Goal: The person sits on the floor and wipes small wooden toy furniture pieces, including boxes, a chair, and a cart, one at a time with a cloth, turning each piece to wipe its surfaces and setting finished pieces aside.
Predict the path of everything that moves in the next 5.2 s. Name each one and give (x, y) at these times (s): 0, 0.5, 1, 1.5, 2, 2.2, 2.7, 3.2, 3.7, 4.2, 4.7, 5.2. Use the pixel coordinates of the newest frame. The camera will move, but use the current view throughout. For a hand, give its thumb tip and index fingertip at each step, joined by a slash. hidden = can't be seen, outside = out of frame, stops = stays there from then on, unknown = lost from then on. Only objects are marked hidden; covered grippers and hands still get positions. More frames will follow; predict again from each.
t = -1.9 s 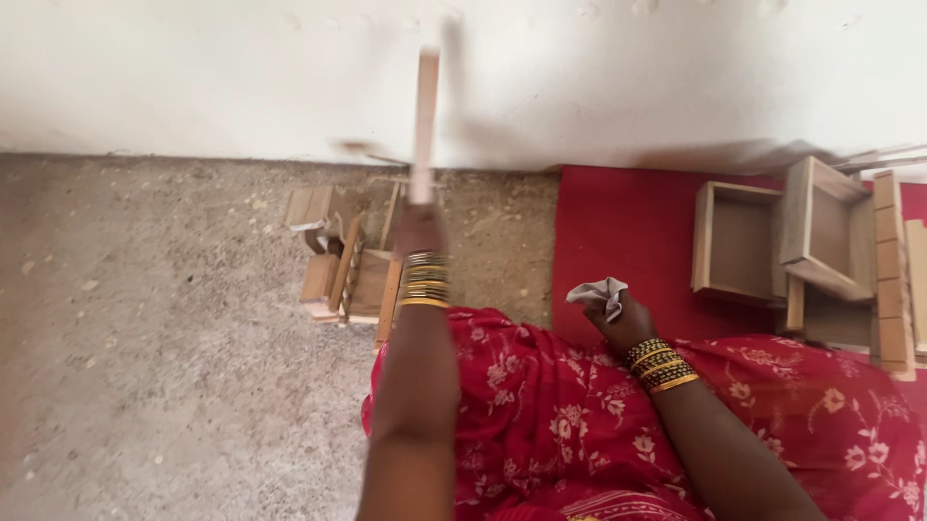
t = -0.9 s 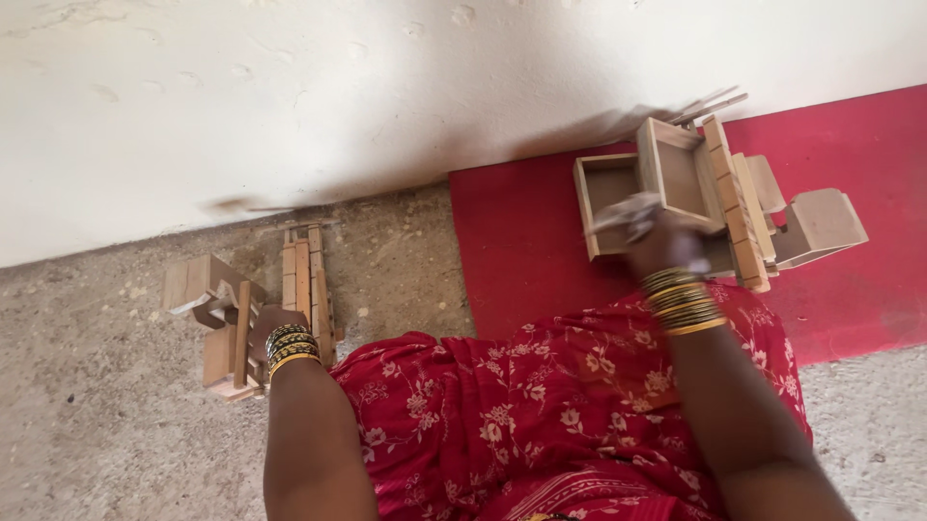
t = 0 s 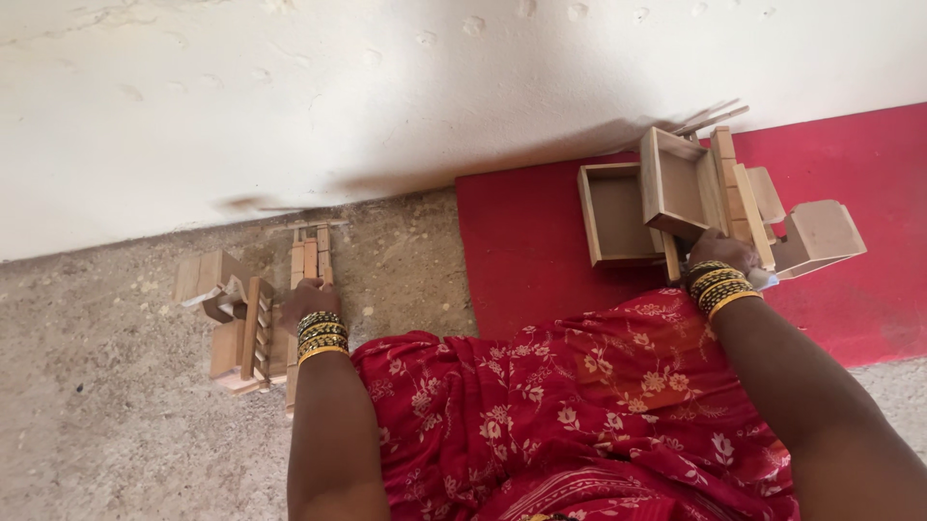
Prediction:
light grey cloth: (759, 275) (712, 233) (575, 290) (522, 278) (423, 283) (477, 298) (496, 308) (503, 302) (529, 282) (668, 213) (678, 206) (599, 278)
grooved orange-brown wooden slat: (734, 207) (725, 206) (503, 229) (438, 294) (409, 279) (447, 293) (399, 258) (250, 225) (292, 308) (290, 317) stops
shallow wooden tray: (684, 184) (684, 184) (684, 184) (684, 184) (684, 184) (684, 184) (684, 184) (684, 184) (684, 184) (681, 178) (644, 151) (522, 302)
left hand: (329, 283)/(318, 280) (341, 275)/(331, 273) (363, 228)/(370, 221) (352, 240)/(352, 235) (387, 248)/(398, 220) (378, 245)/(386, 214) (409, 226)/(425, 254) (280, 224)/(219, 207) (303, 297)/(286, 299) (289, 296)/(276, 297) (401, 242)/(369, 231) (429, 247)/(465, 267)
right hand: (703, 247)/(726, 231) (691, 255)/(725, 226) (575, 300)/(583, 263) (527, 290)/(522, 272) (409, 291)/(417, 275) (462, 310)/(463, 295) (480, 330)/(485, 311) (485, 312)/(492, 296) (515, 291)/(524, 279) (650, 229)/(676, 210) (659, 208)/(661, 209) (590, 243)/(572, 246)

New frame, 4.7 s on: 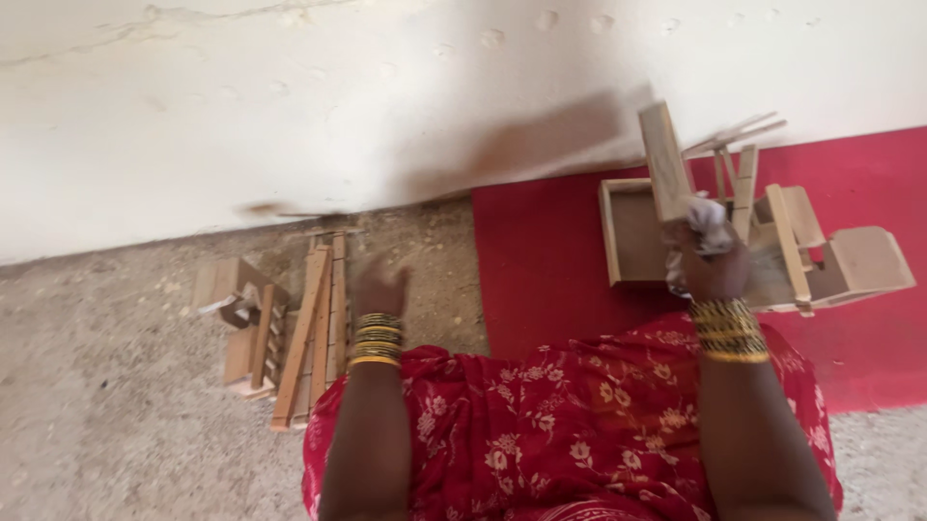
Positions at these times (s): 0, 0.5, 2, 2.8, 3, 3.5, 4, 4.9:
light grey cloth: (702, 229) (616, 301) (616, 303) (603, 274) (525, 301) (549, 313) (567, 315) (621, 314)
shallow wooden tray: (668, 171) (534, 324) (562, 306) (550, 323) (558, 314) (561, 313) (561, 325) (300, 280)
left hand: (414, 257)/(382, 244) (441, 264)/(478, 285) (467, 308)/(504, 296) (502, 316)/(505, 261) (510, 315)/(512, 274) (519, 308)/(517, 266) (521, 311)/(517, 270) (302, 307)/(255, 334)
right hand: (682, 231)/(684, 231) (608, 264)/(589, 266) (609, 256)/(586, 258) (639, 263)/(617, 260) (524, 336)/(513, 324) (544, 355)/(541, 343) (569, 339)/(578, 317) (619, 314)/(620, 297)

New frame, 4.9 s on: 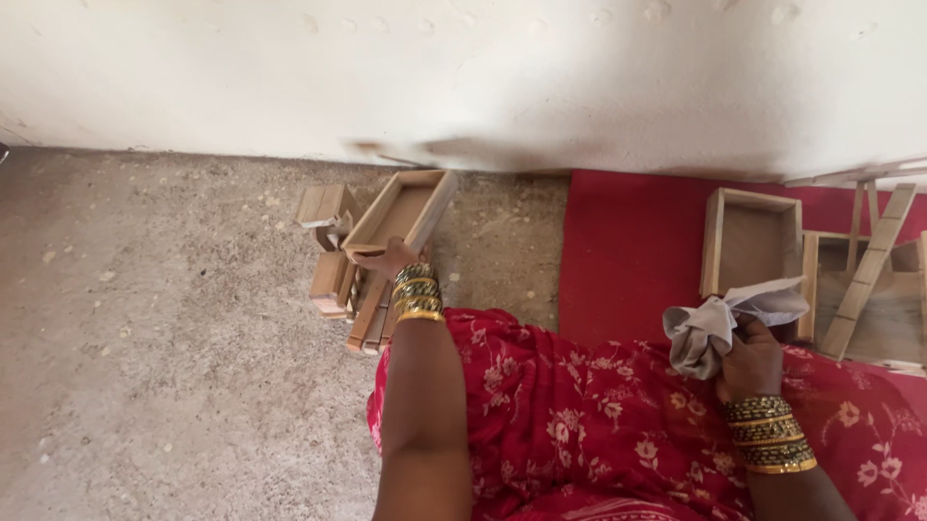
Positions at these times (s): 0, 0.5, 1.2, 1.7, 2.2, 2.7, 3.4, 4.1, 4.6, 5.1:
light grey cloth: (717, 327) (714, 332) (755, 246) (739, 255) (681, 287) (605, 262) (652, 271) (683, 268) (676, 264) (641, 274)
shallow wooden tray: (753, 246) (753, 246) (759, 241) (736, 224) (612, 256) (644, 300) (660, 290) (679, 313) (631, 304) (645, 321)
left hand: (398, 241)/(350, 256) (400, 238)/(353, 262) (480, 227)/(436, 220) (545, 251)/(516, 235) (547, 249)/(582, 251) (595, 269)/(615, 279) (621, 295)/(638, 304) (620, 298)/(606, 317) (596, 269)/(571, 233) (635, 291)/(600, 237)
right hand: (715, 326)/(720, 310) (712, 327)/(711, 316) (733, 260)/(735, 259) (727, 252)/(738, 247) (690, 276)/(669, 277) (619, 301)/(620, 267) (641, 293)/(640, 273) (718, 279)/(691, 276) (704, 277)/(694, 264) (625, 307)/(639, 269)

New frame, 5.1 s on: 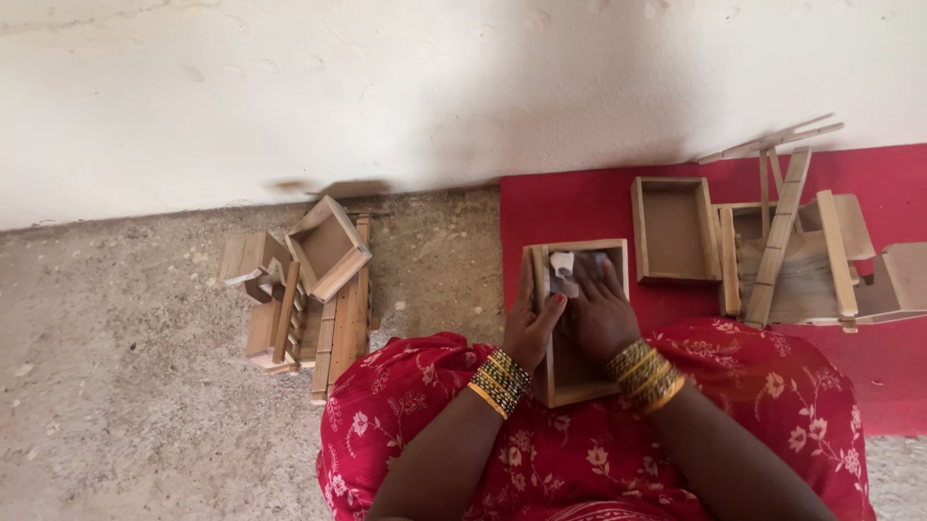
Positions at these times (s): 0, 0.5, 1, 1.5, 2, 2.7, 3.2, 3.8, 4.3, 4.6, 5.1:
light grey cloth: (574, 272) (576, 320) (628, 316) (613, 317) (611, 319) (605, 323) (600, 320) (593, 324) (768, 206) (784, 223) (756, 208)
grooved grey-brown wooden slat: (779, 236) (779, 236) (779, 236) (779, 236) (779, 236) (779, 236) (779, 236) (779, 236) (779, 236) (772, 230) (741, 191)
shallow wooden tray: (579, 321) (573, 317) (419, 225) (343, 224) (348, 220) (343, 218) (338, 213) (262, 210) stops
left hand: (562, 294)/(523, 246) (548, 291)/(515, 255) (377, 237)/(357, 258) (314, 217)/(273, 229) (326, 223)/(306, 207) (378, 255)/(306, 241) (368, 251)/(302, 231) (370, 244)/(301, 236) (421, 245)/(359, 232) (492, 284)/(445, 264) (502, 279)/(466, 257)
right hand: (565, 307)/(571, 267) (577, 365)/(572, 346) (658, 296)/(640, 290) (636, 296)/(621, 298) (635, 298)/(620, 305) (625, 298)/(613, 309) (621, 300)/(609, 306) (611, 303)/(601, 306) (758, 209)/(774, 219) (737, 253)/(788, 230) (710, 240)/(770, 205)

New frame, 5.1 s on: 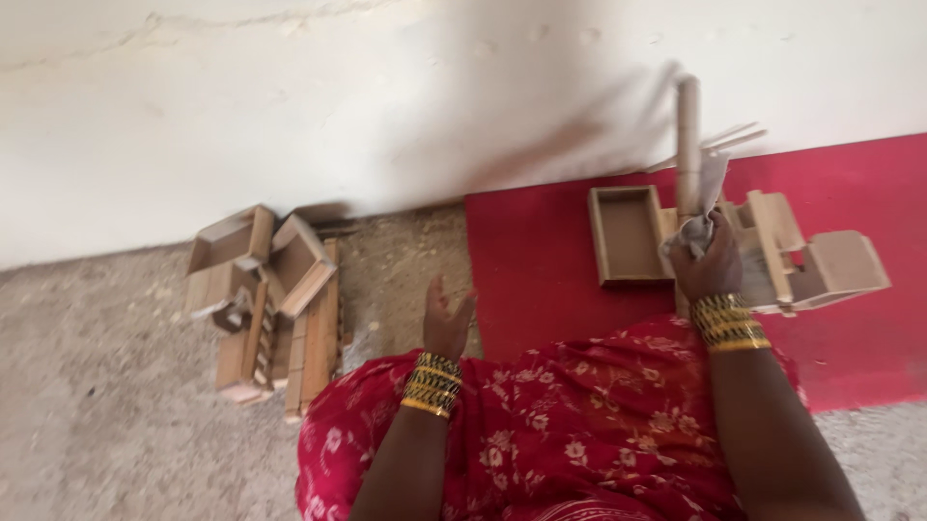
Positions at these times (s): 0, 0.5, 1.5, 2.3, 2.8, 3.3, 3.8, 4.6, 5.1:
light grey cloth: (702, 210) (537, 356) (453, 318) (522, 366) (545, 362) (537, 378) (541, 382) (603, 282) (599, 309)
grooved grey-brown wooden slat: (688, 195) (471, 332) (438, 308) (483, 333) (473, 291) (272, 253) (262, 330) (271, 315) (271, 315)
shallow wooden tray: (629, 234) (629, 234) (629, 234) (629, 234) (629, 234) (629, 234) (629, 234) (630, 237) (546, 243)
left hand: (474, 293)/(438, 274) (367, 284)/(400, 281) (398, 274)/(428, 249) (403, 273)/(428, 250) (484, 298)/(510, 307) (306, 267)/(255, 246) (317, 294)/(265, 294) (463, 307)/(466, 297) (478, 293)/(480, 288)
right hand: (665, 242)/(715, 207) (547, 362)/(537, 344) (456, 320)/(477, 305) (509, 372)/(520, 318) (529, 371)/(543, 310) (523, 388)/(517, 346) (528, 388)/(523, 357) (593, 284)/(608, 281) (584, 263)/(573, 276)

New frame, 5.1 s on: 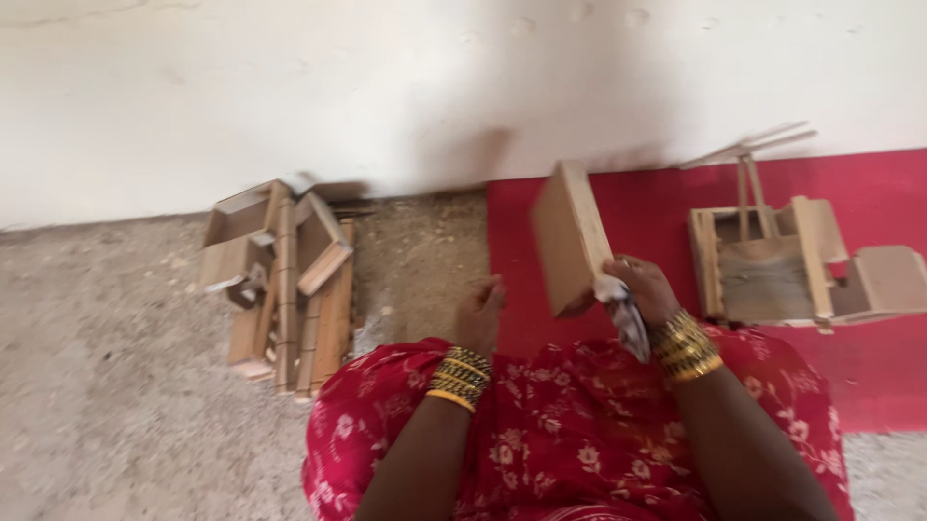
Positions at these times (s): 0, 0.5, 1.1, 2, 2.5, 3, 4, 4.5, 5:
light grey cloth: (623, 311) (623, 279) (584, 256) (573, 254) (630, 282) (597, 292) (577, 299) (592, 312) (591, 321)
shallow wooden tray: (571, 239) (527, 280) (563, 318) (569, 313) (586, 320) (547, 337) (477, 304) (268, 261) (283, 277)
left hand: (496, 286)/(498, 279) (478, 275)/(506, 289) (512, 293)/(533, 302) (526, 317)/(548, 325) (523, 318)/(528, 328) (501, 296)/(489, 260) (424, 270)/(404, 261) (241, 285)/(264, 290) (267, 287)/(287, 291)
right hand: (610, 262)/(598, 275) (621, 270)/(593, 264) (588, 282)/(589, 254) (560, 291)/(567, 265) (632, 273)/(619, 272) (610, 296)/(608, 273) (592, 312)/(596, 298) (593, 305)/(593, 300) (591, 312)/(593, 309)

